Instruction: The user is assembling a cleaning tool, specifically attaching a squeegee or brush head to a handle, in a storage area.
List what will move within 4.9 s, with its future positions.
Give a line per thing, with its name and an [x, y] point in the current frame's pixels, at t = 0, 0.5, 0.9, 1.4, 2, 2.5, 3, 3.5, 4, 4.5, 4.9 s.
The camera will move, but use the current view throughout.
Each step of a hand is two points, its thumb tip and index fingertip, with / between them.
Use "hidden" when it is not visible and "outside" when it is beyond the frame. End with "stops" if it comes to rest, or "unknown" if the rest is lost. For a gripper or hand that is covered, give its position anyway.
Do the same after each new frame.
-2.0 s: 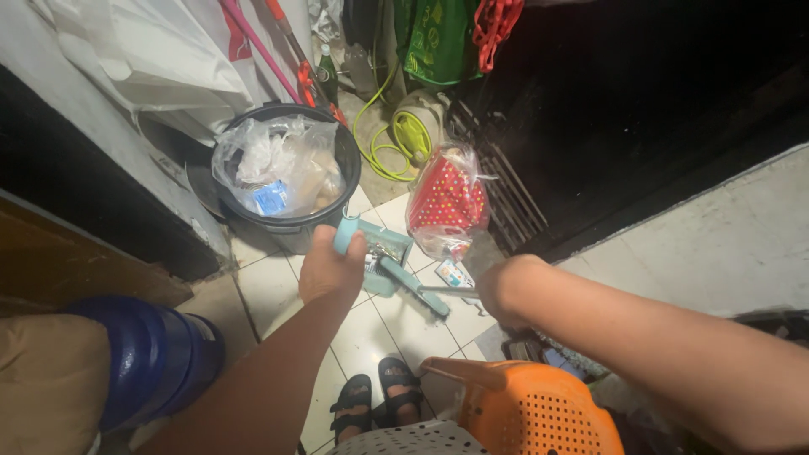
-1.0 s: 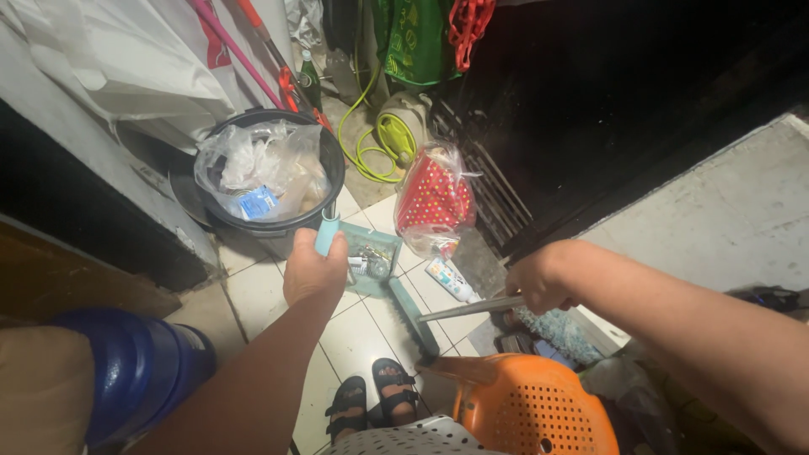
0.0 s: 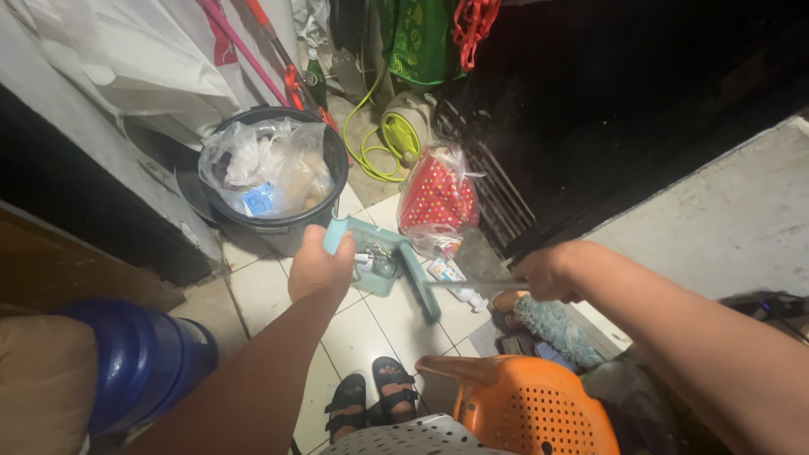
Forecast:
teal long-handled dustpan: [372, 258] [371, 259] [369, 261] [372, 259] [361, 261] [347, 277] [327, 291] [312, 288] [329, 252] [347, 220] [353, 213]
teal broom with metal handle: [445, 283] [441, 285] [438, 329] [462, 337] [469, 315] [485, 322] [423, 262] [428, 283] [415, 251] [397, 213] [409, 200]
left hand: [349, 237]/[330, 242] [350, 236]/[330, 242] [351, 231]/[330, 236] [353, 229]/[333, 234] [330, 239]/[309, 243] [317, 258]/[296, 263] [302, 246]/[285, 255] [301, 237]/[282, 240] [321, 208]/[298, 203] [333, 178]/[315, 181] [334, 173]/[317, 172]
right hand: [544, 291]/[520, 297] [507, 314]/[512, 300] [531, 346]/[519, 335] [539, 351]/[529, 337] [552, 303]/[551, 311] [566, 305]/[571, 306] [513, 268]/[493, 255] [498, 279]/[489, 274] [491, 258]/[488, 261] [446, 218]/[450, 224] [453, 227]/[441, 213]

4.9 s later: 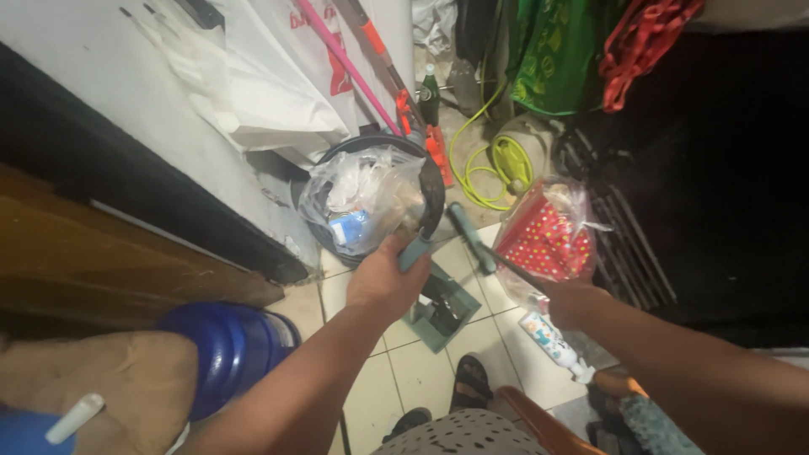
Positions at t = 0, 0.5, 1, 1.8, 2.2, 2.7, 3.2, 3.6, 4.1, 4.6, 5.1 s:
teal long-handled dustpan: [437, 305] [439, 295] [451, 290] [442, 286] [415, 293] [419, 290] [423, 285] [421, 287] [432, 280] [440, 285] [460, 290]
teal broom with metal handle: [503, 262] [495, 246] [501, 241] [519, 210] [505, 196] [493, 207] [512, 231] [512, 238] [513, 247] [516, 282] [521, 309]
left hand: [426, 259]/[408, 247] [425, 254]/[405, 248] [434, 249]/[412, 243] [442, 224]/[424, 213] [435, 229]/[414, 224] [431, 230]/[412, 224] [432, 231]/[414, 226] [434, 230]/[414, 227] [437, 234]/[417, 227] [443, 238]/[423, 233] [463, 253]/[442, 243]
right hand: [550, 308]/[539, 284] [546, 298]/[539, 274] [570, 307]/[551, 284] [602, 275]/[578, 241] [576, 258]/[562, 224] [574, 262]/[550, 237] [586, 282]/[571, 259] [589, 286]/[563, 269] [584, 302]/[568, 282] [581, 362]/[579, 334] [585, 377]/[571, 347]

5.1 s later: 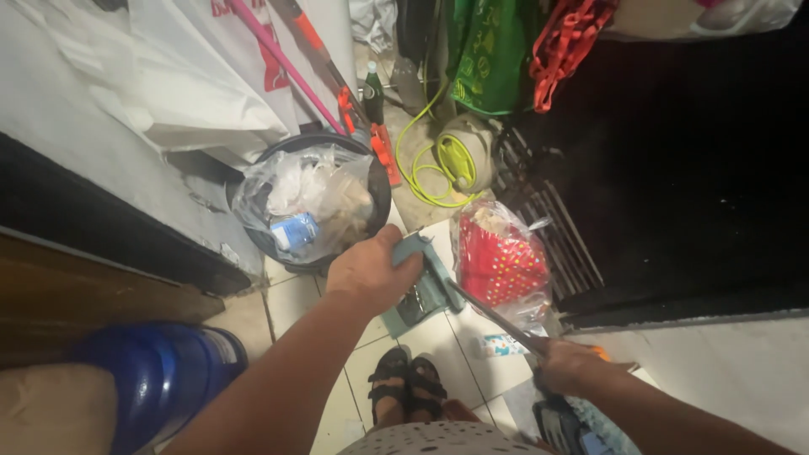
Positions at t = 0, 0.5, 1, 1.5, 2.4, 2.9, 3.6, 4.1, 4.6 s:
teal long-handled dustpan: [417, 294] [426, 313] [376, 333] [352, 328] [433, 246] [459, 219] [461, 216] [458, 220] [457, 222]
teal broom with metal handle: [480, 307] [492, 301] [480, 282] [464, 254] [508, 192] [510, 175] [529, 175] [530, 190] [517, 186]
left hand: [418, 258]/[398, 248] [418, 268]/[396, 255] [364, 281]/[348, 269] [345, 276]/[326, 268] [396, 202]/[369, 211] [433, 163]/[405, 175] [435, 162]/[404, 173] [434, 166]/[402, 174] [428, 170]/[399, 178]
right hand: [542, 369]/[528, 340] [568, 351]/[540, 322] [555, 303]/[550, 290] [556, 268]/[547, 259] [584, 166]/[590, 173] [559, 169]/[555, 168] [621, 162]/[611, 158] [637, 189]/[625, 181] [606, 174]/[599, 178]

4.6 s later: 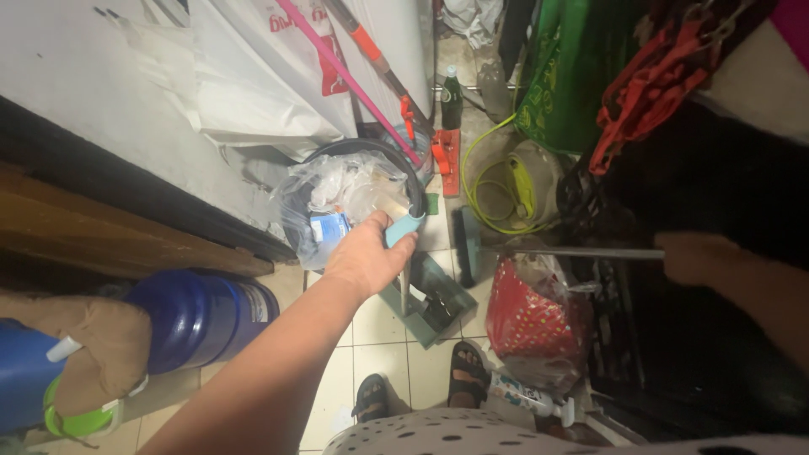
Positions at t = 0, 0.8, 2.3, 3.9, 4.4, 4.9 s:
teal long-handled dustpan: [429, 298] [427, 285] [341, 397] [306, 238] [148, 244] [196, 233]
teal broom with metal handle: [544, 250] [524, 220] outside stops
left hand: [412, 239]/[388, 233] [408, 243]/[387, 242] [379, 379]/[393, 378] [291, 274]/[289, 270] [256, 253]/[253, 261] [255, 207]/[259, 210]
right hand: [671, 258]/[663, 259] [657, 195]/[667, 182] [394, 316]/[405, 290] outside outside [23, 115]/[76, 124]

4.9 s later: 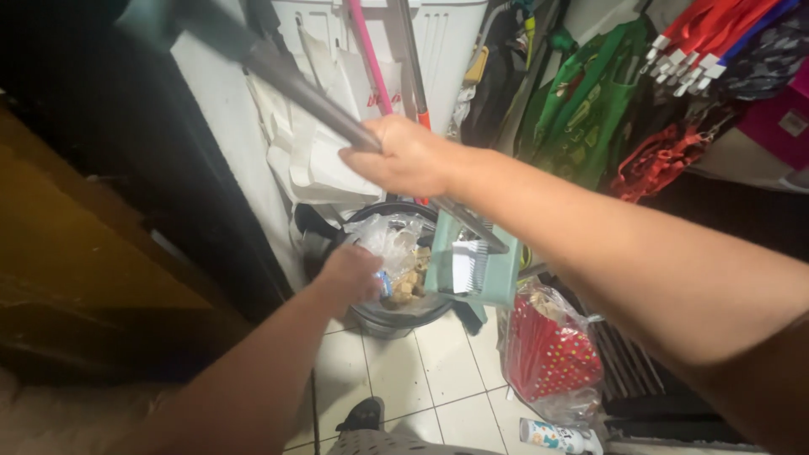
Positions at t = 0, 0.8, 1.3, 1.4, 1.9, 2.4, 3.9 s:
teal long-handled dustpan: [470, 253] [421, 214] [405, 225] [408, 225] [408, 232] [399, 230] [438, 283]
left hand: [376, 264]/[379, 268] [338, 266]/[335, 269] [338, 279]/[335, 285] [337, 281]/[334, 286] [325, 295]/[328, 296] [318, 311]/[326, 303] outside/[404, 431]
right hand: [340, 159]/[357, 170] [282, 286]/[288, 282] [270, 303]/[281, 302] [263, 298]/[275, 301] [283, 328]/[293, 332] [287, 332]/[316, 326] [448, 338]/[420, 306]

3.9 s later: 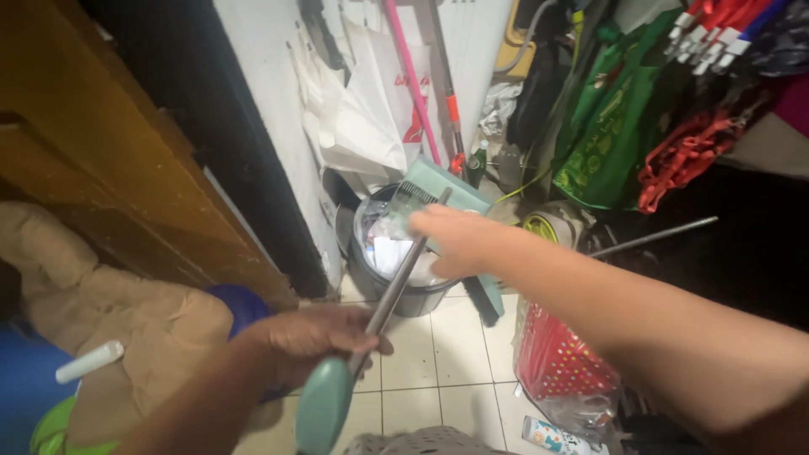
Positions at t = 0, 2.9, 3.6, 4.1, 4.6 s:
teal long-handled dustpan: [432, 209] [496, 174] [491, 172] [470, 191] [455, 204]
teal broom with metal handle: [607, 252] hidden hidden hidden [642, 313]
left hand: [376, 337]/[389, 336] [384, 249]/[391, 258] [374, 242]/[387, 254] [367, 238]/[372, 249] [373, 250]/[374, 261]

